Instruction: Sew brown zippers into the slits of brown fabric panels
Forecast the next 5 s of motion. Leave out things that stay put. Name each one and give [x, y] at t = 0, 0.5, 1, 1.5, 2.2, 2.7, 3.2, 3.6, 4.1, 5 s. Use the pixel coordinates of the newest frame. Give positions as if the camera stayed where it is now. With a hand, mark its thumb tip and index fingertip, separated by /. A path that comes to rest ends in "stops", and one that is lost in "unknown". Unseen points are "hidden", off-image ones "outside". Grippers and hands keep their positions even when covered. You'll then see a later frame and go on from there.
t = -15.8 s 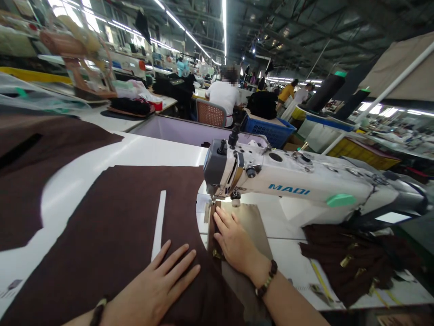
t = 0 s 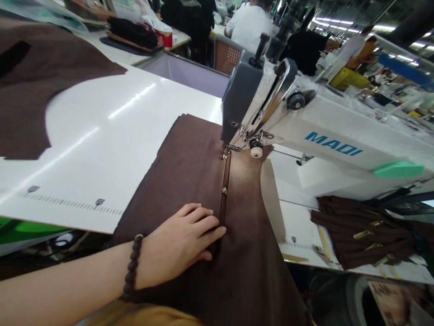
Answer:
brown fabric panel with slit: [207, 213] [208, 206] [203, 199] [201, 195] [199, 190] [200, 184] [203, 178] [202, 170] stops
brown zipper with olive pocket lining: [270, 204] [271, 198] [267, 191] [268, 189] [268, 187] [266, 181] [267, 173] [267, 168] [268, 167] [268, 172]
left hand: [218, 254]/[226, 232] [217, 253]/[224, 231] [216, 253]/[225, 232] [217, 253]/[225, 231] [216, 250]/[224, 229] [216, 236]/[224, 217] [218, 220]/[226, 205] [218, 207]/[226, 194] [218, 200]/[227, 189] [214, 196]/[223, 191]

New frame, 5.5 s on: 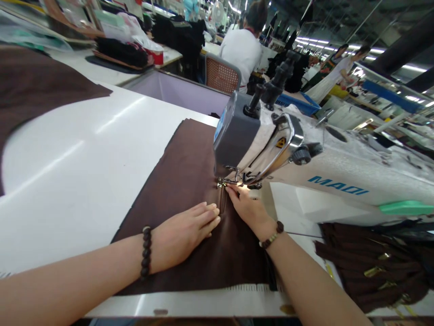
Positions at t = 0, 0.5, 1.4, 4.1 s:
brown fabric panel with slit: [197, 195] [197, 185] [197, 183] [196, 179]
left hand: [214, 232]/[221, 221] [213, 217]/[220, 210] [214, 227]/[223, 208] [218, 223]/[223, 200]
right hand: [231, 189]/[227, 190] [234, 188]/[228, 191] [229, 198]/[225, 186] [240, 191]/[232, 192]

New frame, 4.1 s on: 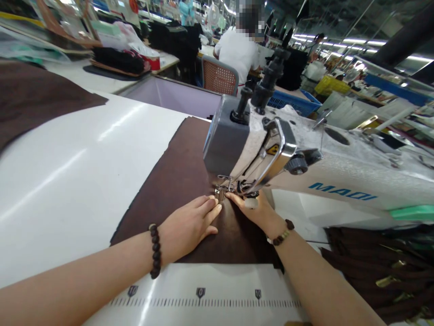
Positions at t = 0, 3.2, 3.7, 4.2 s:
brown fabric panel with slit: [193, 186] [300, 227] [309, 230] [307, 229]
brown zipper with olive pocket lining: [267, 199] [249, 267] [247, 269] [235, 268]
left hand: [217, 232]/[221, 208] [202, 213]/[205, 214] [210, 212]/[210, 214] [204, 217]/[216, 217]

